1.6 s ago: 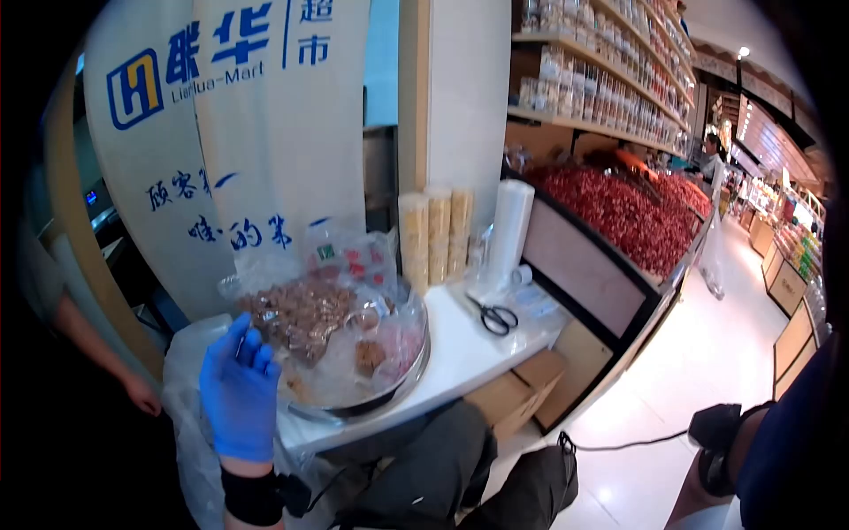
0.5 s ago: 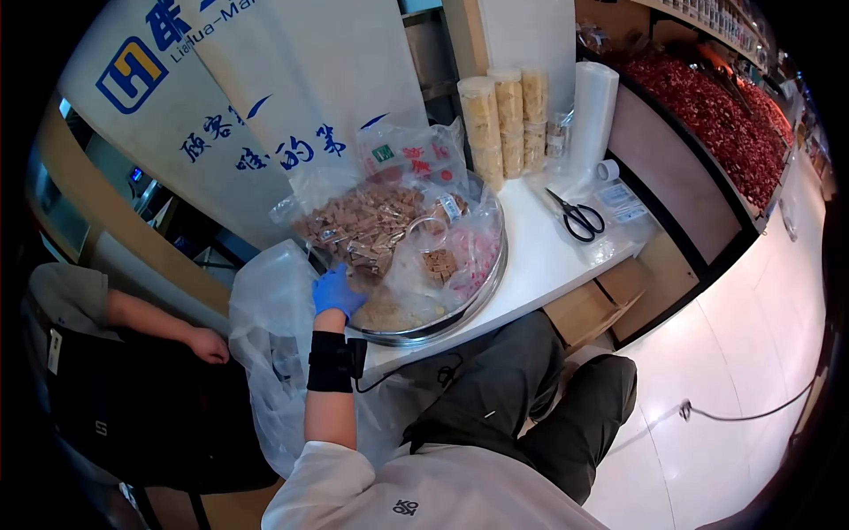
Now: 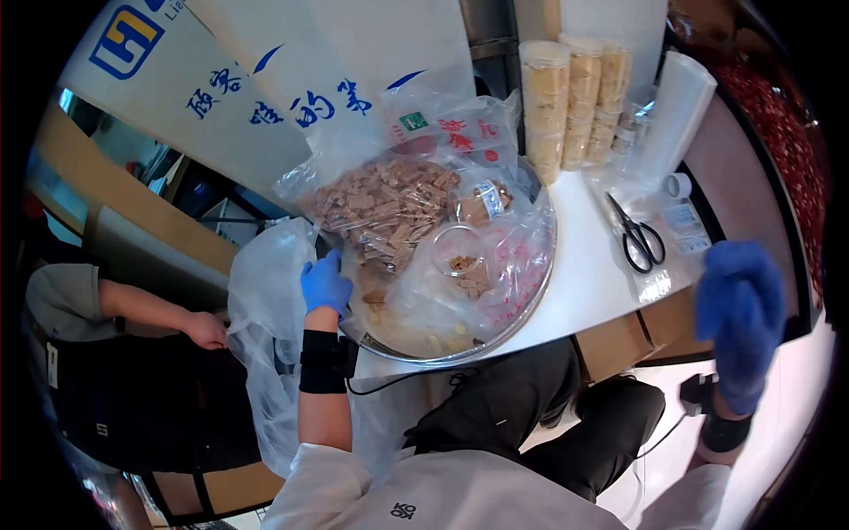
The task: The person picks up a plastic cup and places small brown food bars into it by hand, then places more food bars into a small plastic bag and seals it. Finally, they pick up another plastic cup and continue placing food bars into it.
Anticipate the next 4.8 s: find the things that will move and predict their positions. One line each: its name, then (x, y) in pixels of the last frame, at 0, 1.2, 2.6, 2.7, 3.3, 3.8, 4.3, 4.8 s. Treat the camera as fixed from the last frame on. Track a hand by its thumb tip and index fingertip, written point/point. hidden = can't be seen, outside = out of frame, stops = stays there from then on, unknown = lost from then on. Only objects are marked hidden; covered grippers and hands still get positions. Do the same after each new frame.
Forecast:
clear plastic cup: (464, 262) (457, 271) (493, 302) (492, 302) (495, 270) (477, 264) stops
left hand: (351, 276)/(340, 254) (457, 329)/(421, 267) (489, 334)/(479, 274) (487, 335)/(478, 273) (333, 240)/(317, 215) (299, 178)/(275, 173) (297, 167)/(300, 172) (271, 149)/(281, 155)
right hand: (742, 282)/(716, 245) (500, 308)/(496, 293) (504, 327)/(501, 315) (503, 331)/(503, 318) (483, 312)/(486, 301) (470, 313)/(465, 265) (487, 318)/(486, 289) (621, 250)/(636, 232)

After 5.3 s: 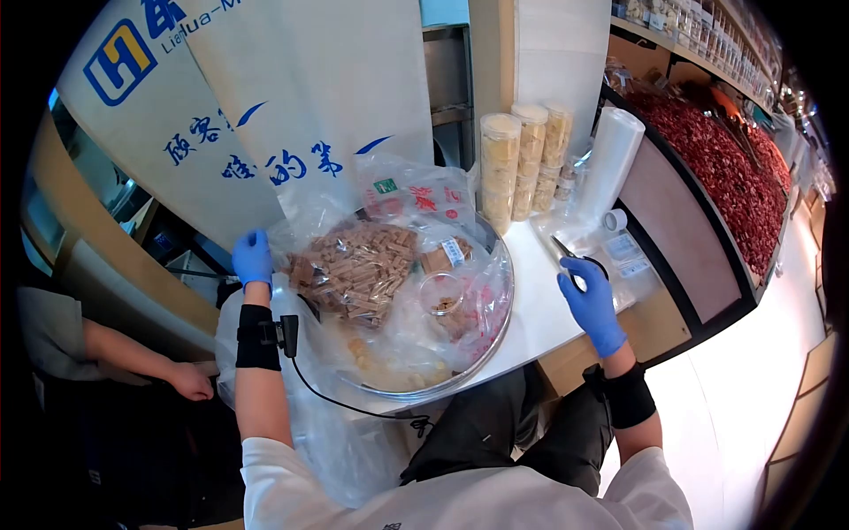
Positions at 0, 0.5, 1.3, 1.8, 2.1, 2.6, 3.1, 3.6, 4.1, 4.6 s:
small labeled bag of food bars: (446, 254) (446, 254) (446, 254) (437, 258) (439, 259) (434, 259) (423, 249) (373, 301) (392, 327) (404, 327)
left hand: (261, 224)/(258, 228) (348, 242)/(348, 232) (374, 291)/(379, 279) (377, 293)/(383, 282) (382, 291)/(387, 281) (385, 294)/(391, 284) (382, 294)/(387, 283) (331, 305)/(352, 280) (352, 315)/(360, 292) (366, 310)/(372, 286)
right hand: (564, 276)/(569, 261) (516, 164)/(505, 150) (454, 251)/(468, 245) (450, 244)/(463, 248) (450, 237)/(458, 242) (446, 238)/(461, 247) (429, 230)/(439, 237) (401, 259)/(404, 257) (443, 301)/(426, 301) (451, 320)/(437, 324)

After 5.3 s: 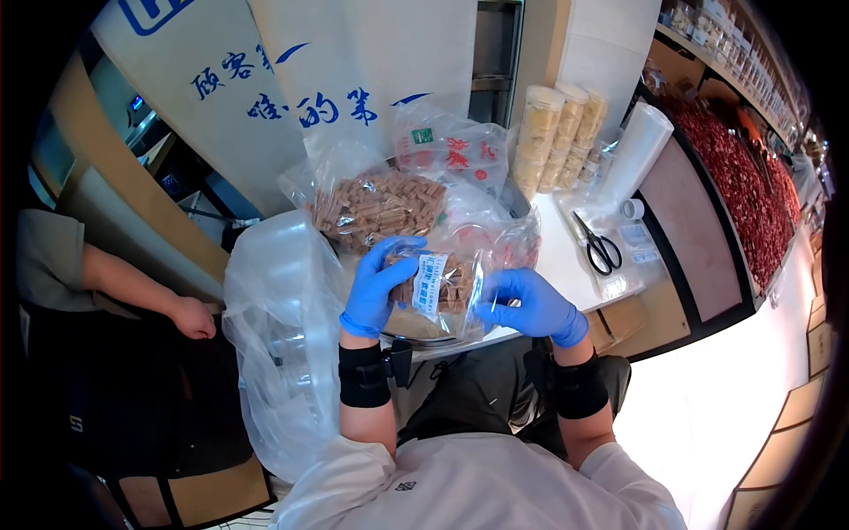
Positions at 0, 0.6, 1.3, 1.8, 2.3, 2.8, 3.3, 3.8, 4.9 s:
small labeled bag of food bars: (442, 285) (396, 286) (405, 290) (398, 291) (403, 294) (406, 296) (405, 296) (415, 300) (434, 291)
left hand: (411, 259)/(416, 238) (401, 274)/(398, 274) (400, 305)/(398, 305) (397, 309)/(390, 309) (395, 304)/(387, 306) (390, 310)/(389, 316) (388, 308)/(377, 310) (397, 303)/(383, 310) (389, 260)/(404, 265)
right hand: (480, 309)/(476, 304) (407, 288)/(409, 286) (399, 307)/(399, 303) (399, 314)/(396, 308) (399, 316)/(398, 312) (398, 320)/(401, 318) (404, 312)/(410, 312) (435, 299)/(443, 304) (469, 301)/(457, 273)

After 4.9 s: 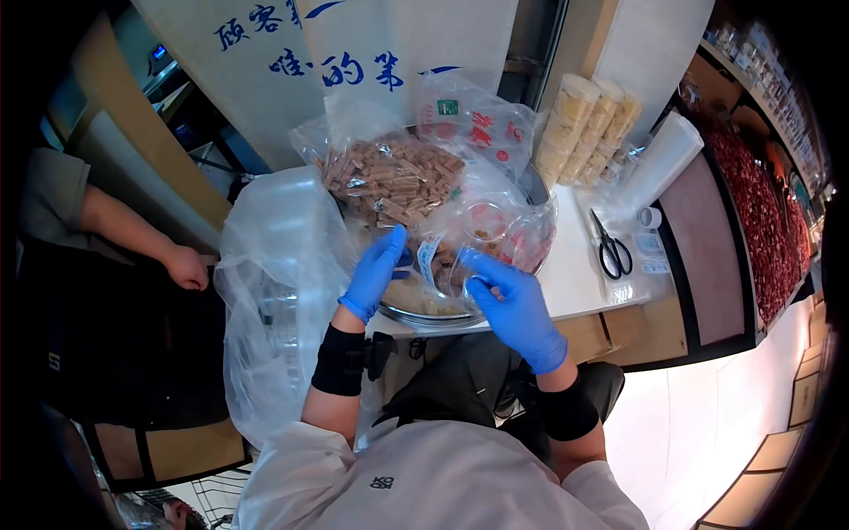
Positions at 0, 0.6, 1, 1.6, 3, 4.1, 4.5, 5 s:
clear plastic cup: (484, 235) (484, 235) (484, 235) (484, 235) (484, 235) (505, 264) (505, 265) (495, 259)
small labeled bag of food bars: (439, 266) (442, 221) (439, 220) (426, 215) (391, 220) (396, 223) stops
small bunch of brown food bars: hidden hidden hidden hidden (482, 231) (514, 285) (518, 288) (493, 264)
left hand: (396, 227)/(412, 236) (372, 181)/(395, 173) (405, 187)/(433, 174) (398, 189)/(419, 177) (369, 202)/(380, 193) (371, 207)/(382, 200) (372, 205)/(383, 198) (377, 202)/(389, 202)
right hand: (476, 282)/(467, 250) (485, 259)/(486, 233) (464, 258)/(474, 222) (450, 253)/(461, 227) (490, 227)/(482, 220) (523, 302)/(529, 283) (525, 304)/(534, 285) (512, 277)/(518, 270)

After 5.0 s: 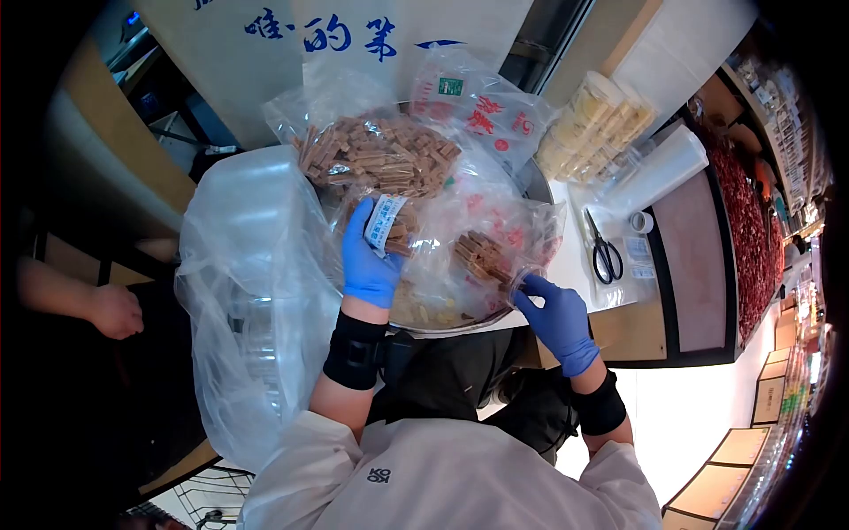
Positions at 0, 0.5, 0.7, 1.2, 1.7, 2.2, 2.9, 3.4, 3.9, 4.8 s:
clear plastic cup: (499, 268) (486, 268) (477, 263) (475, 263) (475, 263) (480, 264) stops
small labeled bag of food bars: (393, 227) (391, 226) (392, 226) (392, 226) (392, 226) (391, 225) (392, 225) (396, 224) (447, 242) (461, 256)
small bunch of brown food bars: (499, 274) (474, 264) (468, 256) hidden hidden hidden hidden hidden hidden hidden
left hand: (368, 197)/(383, 198) (367, 196)/(385, 197) (370, 195)/(388, 196) (370, 195)/(385, 196) (371, 196)/(386, 196) (369, 194)/(386, 197) (370, 197)/(390, 194) (375, 194)/(396, 191) (408, 200)/(448, 198) (445, 222)/(466, 224)
right hand: (519, 290)/(525, 282) (515, 316)/(486, 281) (487, 324)/(465, 266) (483, 323)/(467, 268) (482, 337)/(465, 271) (496, 327)/(495, 270) (500, 333)/(506, 276) (508, 330)/(511, 280) (496, 289)/(498, 255) (487, 283)/(495, 250)

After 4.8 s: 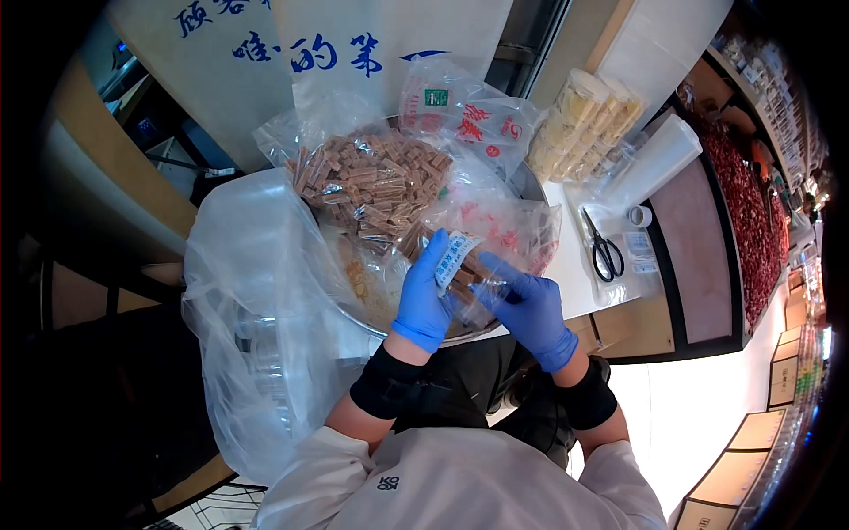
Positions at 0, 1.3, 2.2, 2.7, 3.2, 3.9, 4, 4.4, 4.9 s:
clear plastic cup: (476, 272) (476, 272) (485, 277) (490, 281) stops
small labeled bag of food bars: (455, 266) (425, 252) (403, 253) (407, 251) (457, 262) (464, 261) (462, 264) (460, 264) (454, 266)
small bunch of brown food bars: (475, 272) (505, 270) (479, 276) (479, 276) hidden hidden hidden hidden hidden
left hand: (437, 234)/(458, 235) (405, 224)/(423, 221) (382, 225)/(399, 223) (384, 225)/(403, 221) (413, 233)/(450, 234) (425, 235)/(451, 231) (425, 236)/(451, 230) (427, 235)/(453, 230) (419, 230)/(448, 230)
right hand: (482, 292)/(488, 258) (512, 292)/(522, 267) (509, 291)/(519, 291) (516, 286)/(521, 278) (479, 308)/(477, 270) (480, 304)/(483, 267) (477, 304)/(482, 262) (479, 306)/(483, 277) (477, 309)/(488, 279)

